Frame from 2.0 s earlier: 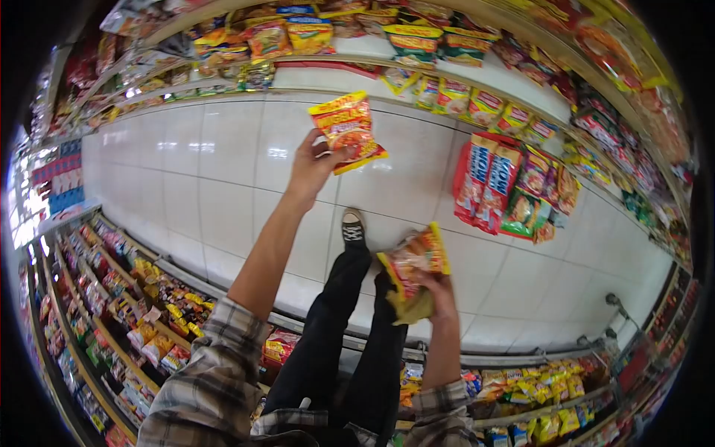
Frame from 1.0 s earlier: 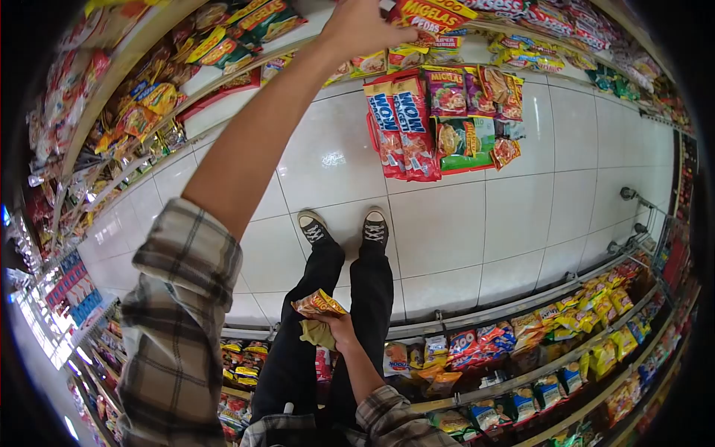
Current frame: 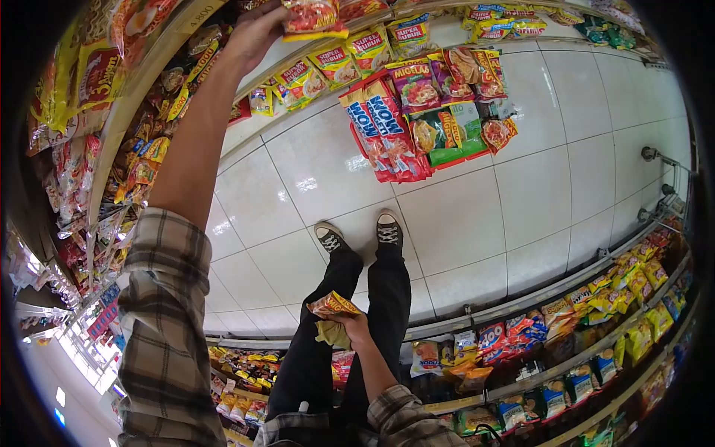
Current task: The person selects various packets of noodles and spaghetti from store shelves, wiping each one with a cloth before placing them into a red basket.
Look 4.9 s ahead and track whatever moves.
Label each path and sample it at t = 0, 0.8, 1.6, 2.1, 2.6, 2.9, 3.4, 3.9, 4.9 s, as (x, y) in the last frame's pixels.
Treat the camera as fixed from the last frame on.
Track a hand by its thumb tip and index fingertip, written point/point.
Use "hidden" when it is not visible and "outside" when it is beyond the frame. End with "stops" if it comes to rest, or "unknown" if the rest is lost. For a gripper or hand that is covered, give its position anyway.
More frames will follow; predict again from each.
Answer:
yellow-green cloth with black trim: (332, 333) (331, 332) (330, 328) (334, 326) (371, 266) (315, 278) (274, 297) (298, 314) (312, 350)
brown Migelas noodle packet: (334, 306) (334, 305) (333, 302) (337, 296) (350, 207) (272, 209) (232, 246) (187, 221) hidden
left hand: (281, 14)/(285, 8) outside outside outside (338, 235)/(340, 210) (275, 240)/(270, 205) (227, 250)/(234, 233) (186, 229)/(190, 213) (174, 139)/(162, 144)
right hand: (331, 316)/(333, 305) (330, 313)/(332, 303) (328, 311)/(331, 297) (333, 307)/(335, 296) (361, 235)/(369, 202) (307, 241)/(307, 227) (263, 268)/(269, 267) (294, 280)/(297, 287) (315, 326)/(311, 328)

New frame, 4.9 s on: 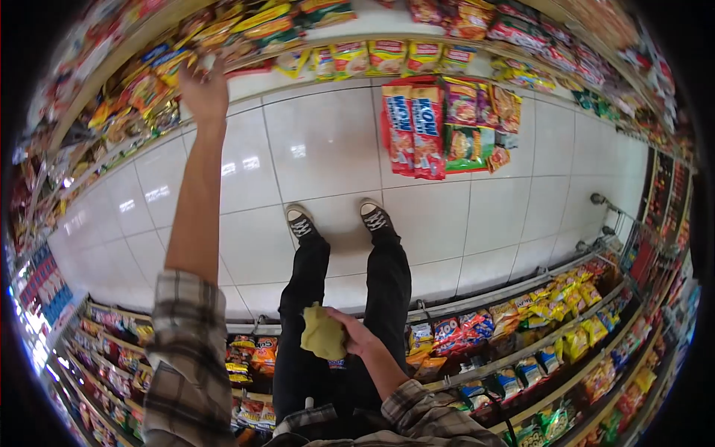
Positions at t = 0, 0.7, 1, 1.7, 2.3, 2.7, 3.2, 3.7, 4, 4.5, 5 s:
yellow-green cloth with black trim: (323, 333) (470, 232) (487, 178) (503, 249) (421, 316) (391, 317) (306, 270) (296, 287) (334, 224) (349, 323) (283, 330)
red Migelas Pedas noodle packet: (498, 159) (498, 159) (499, 155) (507, 210) (405, 269) (323, 286) (289, 288) (294, 281) (297, 277) (280, 295) (265, 315)
green Migelas noodle packet: (465, 143) (465, 143) (468, 145) (464, 169) (431, 241) hidden hidden hidden hidden (316, 237) (304, 215)
left hand: (223, 56)/(198, 58) (482, 156)/(487, 135) (473, 155)/(477, 130) (471, 163)/(465, 158) (383, 247)/(389, 235) (292, 271)/(306, 274) (282, 298)/(297, 290) (294, 293)/(302, 280) (270, 301)/(287, 288) (264, 281)/(280, 265) (259, 280)/(282, 266)
right hand: (330, 307)/(318, 310) (473, 212)/(484, 199) (502, 160)/(493, 166) (509, 226)/(507, 212) (418, 287)/(414, 271) (404, 293)/(406, 279) (311, 271)/(309, 253) (296, 299)/(291, 283) (347, 222)/(340, 213) (380, 287)/(356, 276) (275, 342)/(262, 327)

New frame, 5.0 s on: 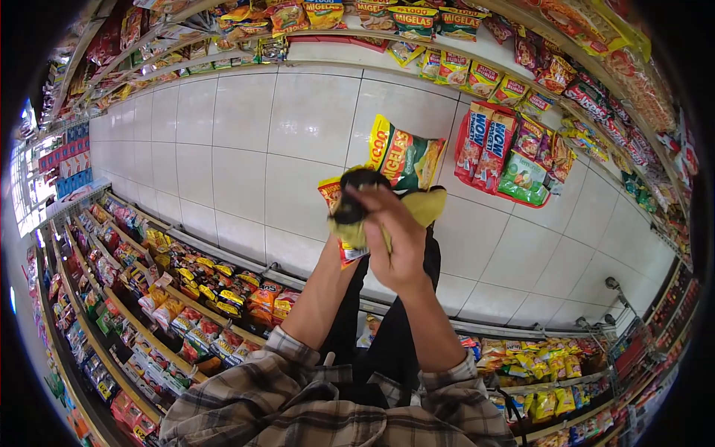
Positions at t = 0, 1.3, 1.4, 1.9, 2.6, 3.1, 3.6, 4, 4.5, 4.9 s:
yellow-green cloth with black trim: (378, 212) (396, 170) (409, 196) (430, 190) (463, 67) (459, 69) (454, 235) (435, 247) stops
red Migelas Pedas noodle packet: (340, 218) (367, 213) (366, 211) (402, 149) (366, 112) (409, 101) (551, 64) hidden hidden hidden
green Migelas noodle packet: (404, 155) (394, 207) (391, 206) (426, 117) (458, 27) stops
left hand: (349, 187)/(374, 183) (363, 175)/(374, 174) (362, 177)/(371, 173) (397, 108)/(402, 120) (332, 95)/(353, 98) (400, 92)/(399, 86) (552, 50)/(541, 40) (542, 29)/(542, 14) (562, 46)/(565, 32) (585, 63)/(592, 49)
right hand: (364, 222)/(362, 204) (413, 182)/(400, 183) (421, 193)/(407, 192) (421, 158)/(424, 142) (461, 38)/(479, 37) (473, 49)/(490, 52) (468, 218)/(469, 220) (445, 232)/(445, 234) (437, 233)/(436, 236) (439, 233)/(437, 235)

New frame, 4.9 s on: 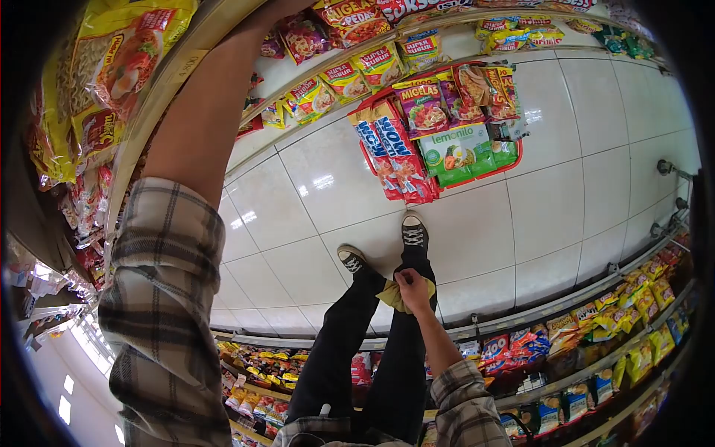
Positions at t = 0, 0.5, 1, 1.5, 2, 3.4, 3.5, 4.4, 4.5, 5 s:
yellow-green cloth with black trim: (394, 294) (401, 293) (404, 290) (438, 299) (456, 251) (243, 289) (261, 319) (331, 328) (334, 329) (345, 337)
brown Migelas noodle packet: (473, 85) (473, 85) (473, 85) (489, 91) (411, 136) (253, 306) (245, 297) (177, 173) (179, 168) (182, 154)
left hand: outside outside (430, 68)/(425, 34) (488, 105)/(483, 78) (423, 124)/(407, 111) (230, 288)/(242, 271) (227, 279)/(241, 265) (177, 171)/(160, 170) (182, 166)/(167, 166) (194, 173)/(181, 181)
right hand: (397, 274)/(400, 275) (392, 284)/(404, 279) (399, 290)/(407, 280) (444, 295)/(442, 293) (474, 244)/(469, 235) (249, 297)/(243, 286) (256, 303)/(250, 293) (339, 308)/(335, 312) (343, 308)/(339, 312) (345, 315)/(347, 315)

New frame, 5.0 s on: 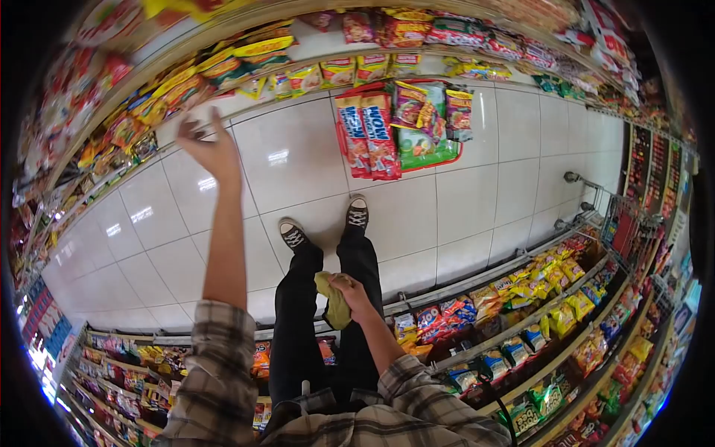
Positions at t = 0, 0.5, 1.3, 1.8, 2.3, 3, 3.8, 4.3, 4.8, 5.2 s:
yellow-green cloth with black trim: (333, 299) (419, 222) (459, 193) (443, 174) (378, 229) (288, 245) (318, 251) (285, 268) (328, 295) (312, 220)
purple Migelas noodle packet: (411, 107) (423, 119) (445, 172) (427, 147) (356, 206) (327, 223) (292, 244) (302, 283) (269, 274) (307, 261)
purple Migelas noodle packet: (422, 102) (422, 102) (410, 107) (410, 151) (348, 214) (322, 217) (292, 222) (327, 214) (297, 224) (293, 221)
left hand: (218, 107)/(190, 115) (424, 123)/(413, 120) (409, 87)/(396, 79) (415, 135)/(410, 130) (345, 202)/(353, 213) (286, 246)/(303, 241) (278, 249)/(291, 245) (283, 241)/(300, 226) (269, 259)/(279, 232) (274, 255)/(289, 240)
right hand: (333, 277)/(330, 279) (421, 208)/(424, 204) (467, 166)/(459, 172) (447, 144)/(444, 150) (360, 201)/(371, 194) (282, 253)/(289, 229) (330, 237)/(317, 230) (279, 275)/(276, 252) (332, 292)/(336, 266) (315, 218)/(316, 198)

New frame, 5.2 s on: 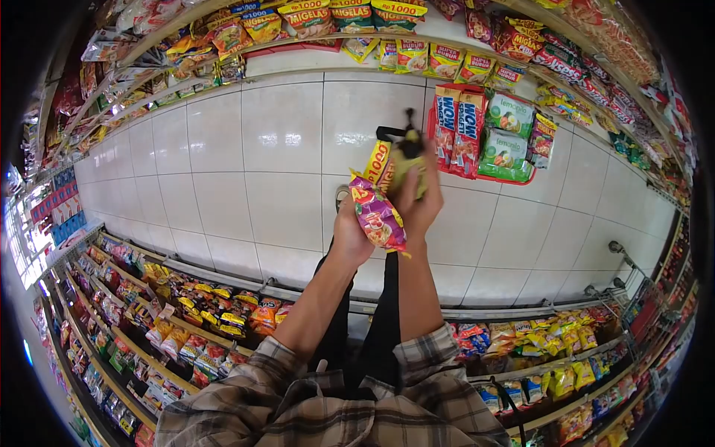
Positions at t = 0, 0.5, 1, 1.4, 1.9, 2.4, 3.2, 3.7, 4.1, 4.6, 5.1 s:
yellow-green cloth with black trim: (409, 165) (388, 147) (394, 244) (396, 257) (466, 149) (434, 69) (523, 166) (502, 224) (477, 155) (444, 143) (466, 196)
purple Migelas noodle packet: (378, 213) (379, 205) (330, 196) (399, 87) (468, 23) (453, 25) (451, 19) stops
purple Migelas noodle packet: (383, 165) (410, 197) (347, 189) (401, 80) (470, 19) (455, 22) (450, 5) stops
purple Migelas noodle packet: (542, 139) (542, 139) (542, 139) (542, 139) (542, 139) (542, 139) (548, 136) (478, 160) (500, 157) (453, 193) (487, 133)
left hand: (352, 191)/(373, 181) (376, 174)/(382, 159) (319, 163)/(340, 156) (374, 68)/(376, 85) (461, 5)/(458, 5) (450, 11)/outside (487, 120)/(493, 107) (474, 146)/(469, 153) (468, 166)/(470, 161) (456, 170)/(469, 148) (490, 117)/(490, 112)
right hand: (413, 164)/(421, 146) (410, 168)/(393, 158) (414, 228)/(399, 233) (401, 240)/(397, 247) (478, 130)/(482, 128) (445, 48)/(453, 38) (537, 141)/(546, 150) (520, 204)/(532, 199) (473, 172)/(478, 154) (465, 171)/(449, 154) (487, 167)/(493, 158)

